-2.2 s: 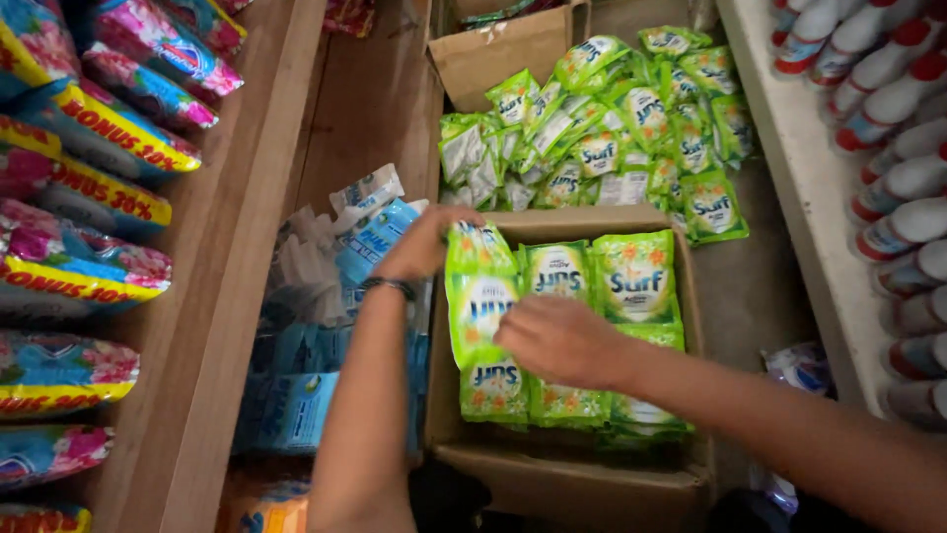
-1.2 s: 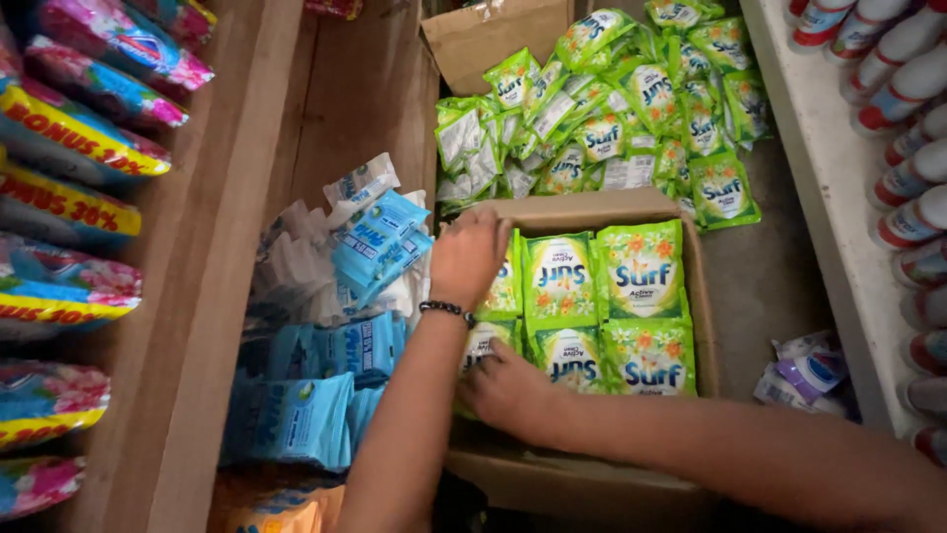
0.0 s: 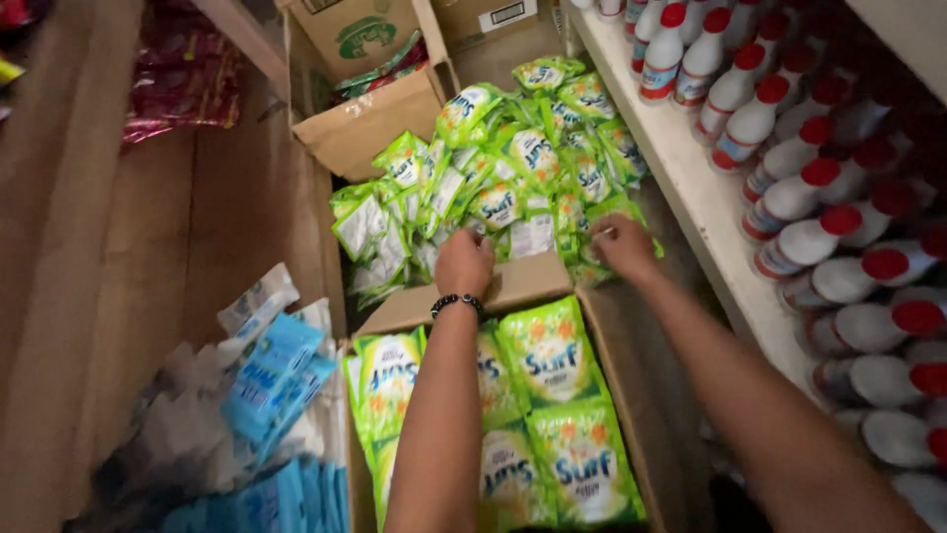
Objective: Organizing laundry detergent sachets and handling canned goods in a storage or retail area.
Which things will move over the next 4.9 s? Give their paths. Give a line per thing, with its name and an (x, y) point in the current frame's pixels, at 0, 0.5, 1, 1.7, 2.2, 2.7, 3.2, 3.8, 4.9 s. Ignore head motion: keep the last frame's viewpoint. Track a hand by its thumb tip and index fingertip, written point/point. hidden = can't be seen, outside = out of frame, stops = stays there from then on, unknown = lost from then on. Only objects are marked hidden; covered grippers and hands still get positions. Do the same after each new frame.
green Surf sachet strip: (496, 204) (496, 204) (505, 201) (508, 168) (563, 208) (597, 203) (395, 420) (447, 331) (416, 302)
left hand: (489, 239)/(480, 241) (488, 220)/(487, 231) (508, 208)/(504, 211) (486, 177)/(491, 165) (473, 117)/(460, 64) (587, 232)/(565, 234) (357, 140)/(351, 88) (463, 231)/(451, 142) (321, 154)/(336, 66)
right hand: (596, 237)/(596, 231) (534, 243)/(533, 216) (526, 244)/(522, 221) (535, 157)/(519, 159) (539, 114)/(552, 64) unknown

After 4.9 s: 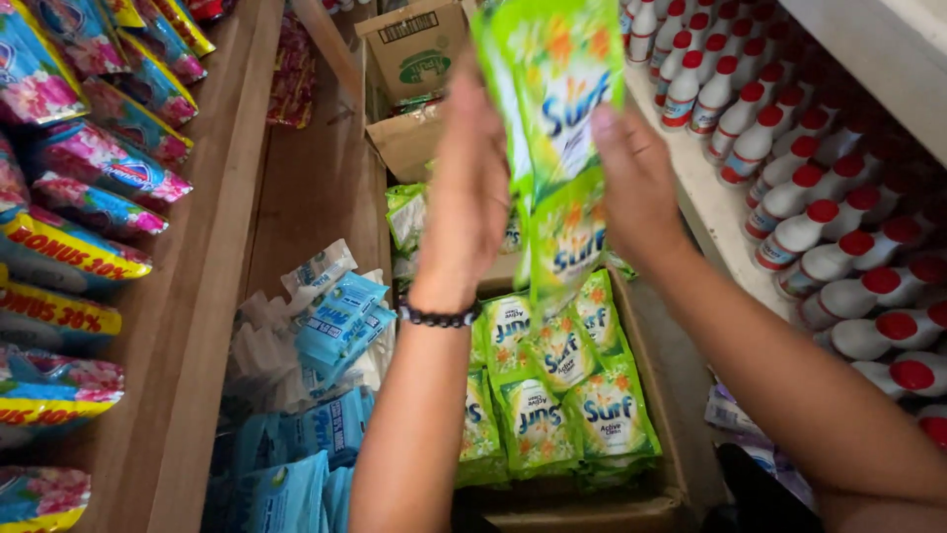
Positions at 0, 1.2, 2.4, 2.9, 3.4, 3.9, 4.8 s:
green Surf sachet strip: (562, 185) (399, 218) (554, 209) (514, 360) (524, 360) (505, 371) (505, 371)
left hand: (493, 92)/(502, 41) (233, 110)/(190, 91) (536, 224)/(599, 260) (495, 294)/(497, 282) (524, 292)/(513, 266) (538, 288)/(511, 280) (581, 249)/(569, 245)
right hand: (594, 120)/(562, 126) (588, 262)/(560, 211) (587, 172)/(585, 141) (591, 457)/(558, 428) (556, 414)/(551, 359) (551, 365)/(551, 351) (627, 272)/(646, 256)

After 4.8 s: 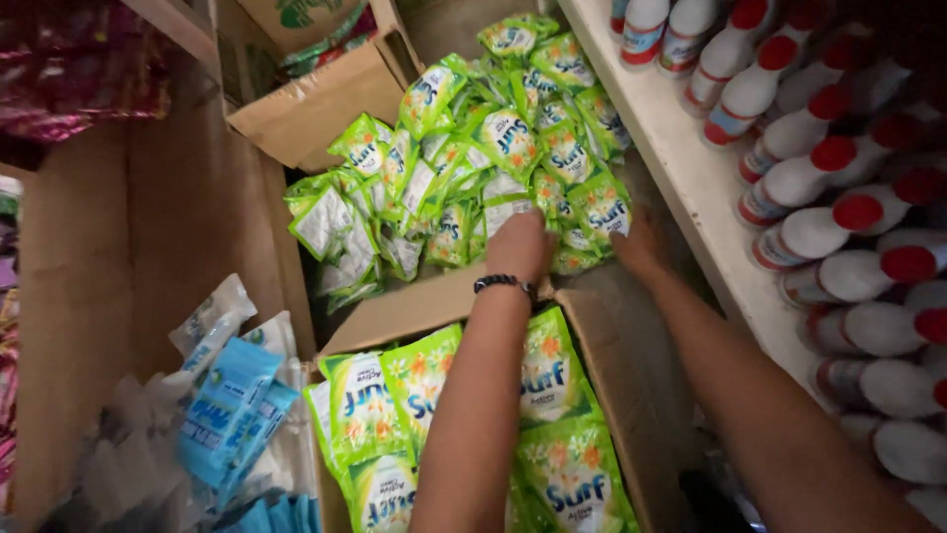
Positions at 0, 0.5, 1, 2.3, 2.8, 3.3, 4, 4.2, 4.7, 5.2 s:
green Surf sachet strip: (596, 204) (584, 206) (596, 167) hidden hidden hidden outside hidden outside (457, 446)
left hand: (552, 234)/(537, 229) (545, 228)/(537, 229) (515, 173)/(481, 100) (339, 254)/(315, 102) (230, 250)/(97, 52) (79, 233)/outside outside outside (492, 271)/(425, 155) (467, 298)/(568, 322)
right hand: (611, 235)/(633, 211) (587, 221)/(602, 205) (609, 86)/(625, 70) (596, 292)/(557, 255) (520, 235)/(482, 185) (484, 303)/(464, 196) (577, 312)/(527, 249) outside/(481, 360) (580, 203)/outside (544, 376)/(535, 309)

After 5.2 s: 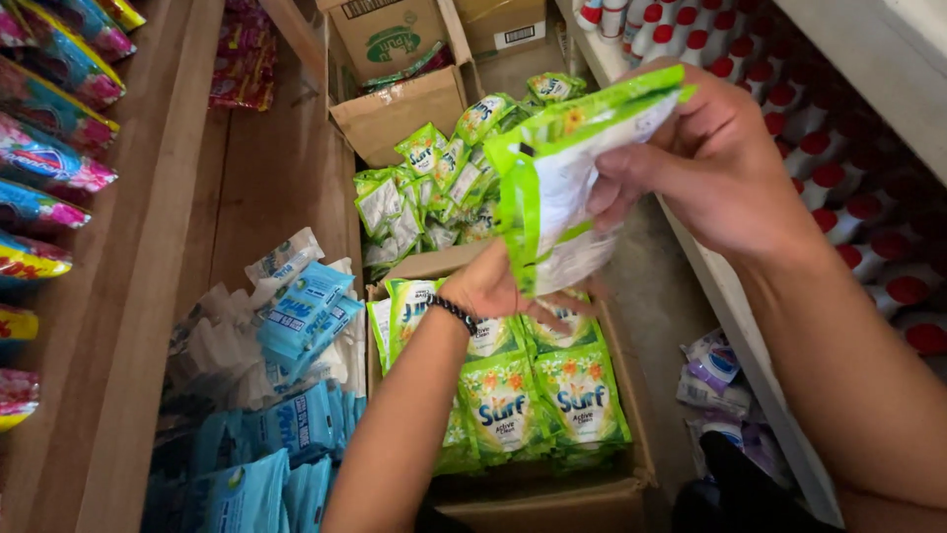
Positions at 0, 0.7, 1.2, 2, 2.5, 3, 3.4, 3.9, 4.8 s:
green Surf sachet strip: (570, 192) (567, 339) (570, 330) (574, 366) stops
green Surf sachet strip: hidden (540, 209) (540, 209) (540, 209) (539, 232) (564, 185) (581, 164) (589, 96) (617, 153)
left hand: (533, 216)/(595, 250) (556, 287)/(554, 253) (559, 223)/(546, 233) (536, 219)/(527, 221) (529, 265)/(518, 267) (549, 207)/(546, 187) (561, 165)/(556, 147) (551, 56)/(533, 37) (406, 143)/(436, 125)
right hand: (614, 156)/(614, 124) (627, 378)/(595, 349) (587, 299)/(594, 266) (605, 229)/(601, 225) (547, 253)/(558, 264) (573, 182)/(568, 194) (592, 137)/(576, 148) outside/(637, 21) (669, 117)/(641, 101)

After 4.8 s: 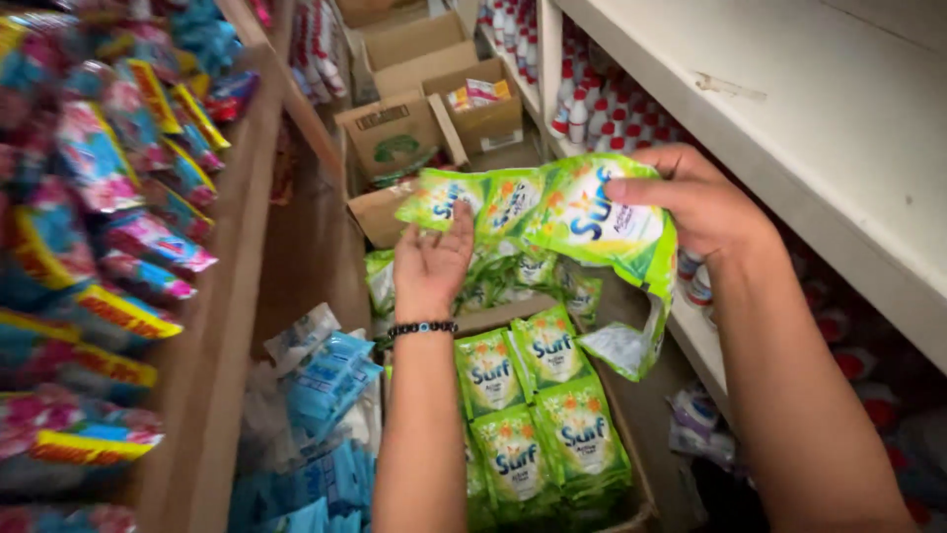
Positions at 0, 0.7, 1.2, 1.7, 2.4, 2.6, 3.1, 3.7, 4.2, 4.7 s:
green Surf sachet strip: (584, 215) (552, 198) (544, 182) (478, 182) (462, 230) (494, 180) (557, 212) (441, 342) (435, 414) (448, 416)
left hand: (426, 216)/(447, 203) (509, 174)/(514, 142) (476, 182)/(490, 129) (448, 158)/(436, 134) (369, 192)/(354, 178) (458, 189)/(448, 173) (539, 236)/(535, 192) (408, 298)/(425, 288) (414, 351)/(414, 340) (459, 330)/(445, 327)
right hand: (614, 190)/(596, 181) (587, 186)/(580, 163) (562, 167)/(556, 166) (549, 282)/(529, 265) (617, 211)/(573, 212) (579, 194)/(534, 153) (563, 189)/(555, 165) (487, 380)/(467, 352) (479, 504)/(462, 495) (467, 412)/(447, 365)

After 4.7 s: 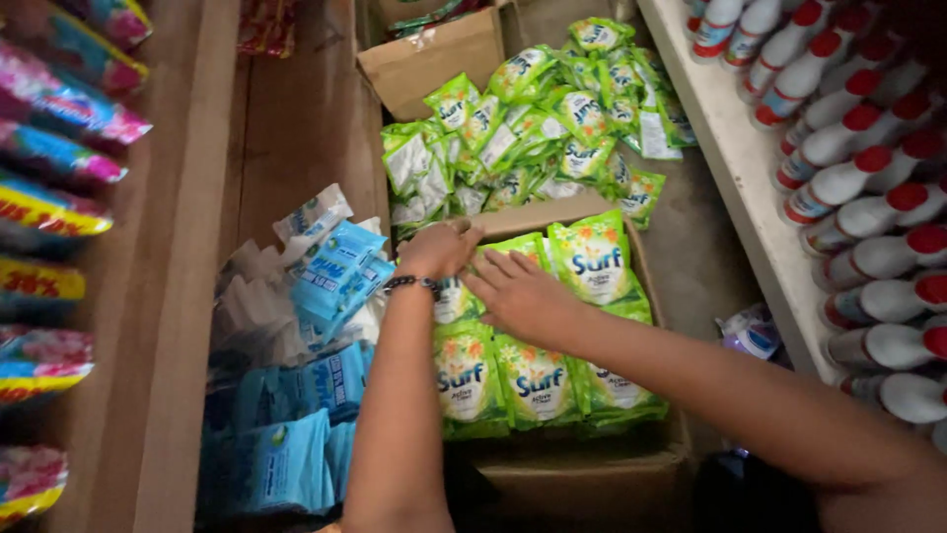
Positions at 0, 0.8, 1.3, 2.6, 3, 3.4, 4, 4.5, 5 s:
green Surf sachet strip: (462, 329) (438, 323) stops
green Surf sachet strip: (583, 160) (583, 160) (582, 179) (577, 49) (460, 107) (702, 77) (711, 88) (413, 81) (517, 110)
left hand: (482, 229)/(468, 223) (581, 197)/(560, 196) (565, 215)/(552, 211) (533, 40)/outside (302, 49)/(356, 5) (438, 78)/(410, 41) (703, 49)/outside outside (443, 26)/outside
right hand: (484, 322)/(464, 271) (614, 197)/(612, 191) (583, 193)/(583, 197) outside (612, 125)/(588, 111) outside outside (619, 222)/(597, 207) (705, 55)/(641, 58)

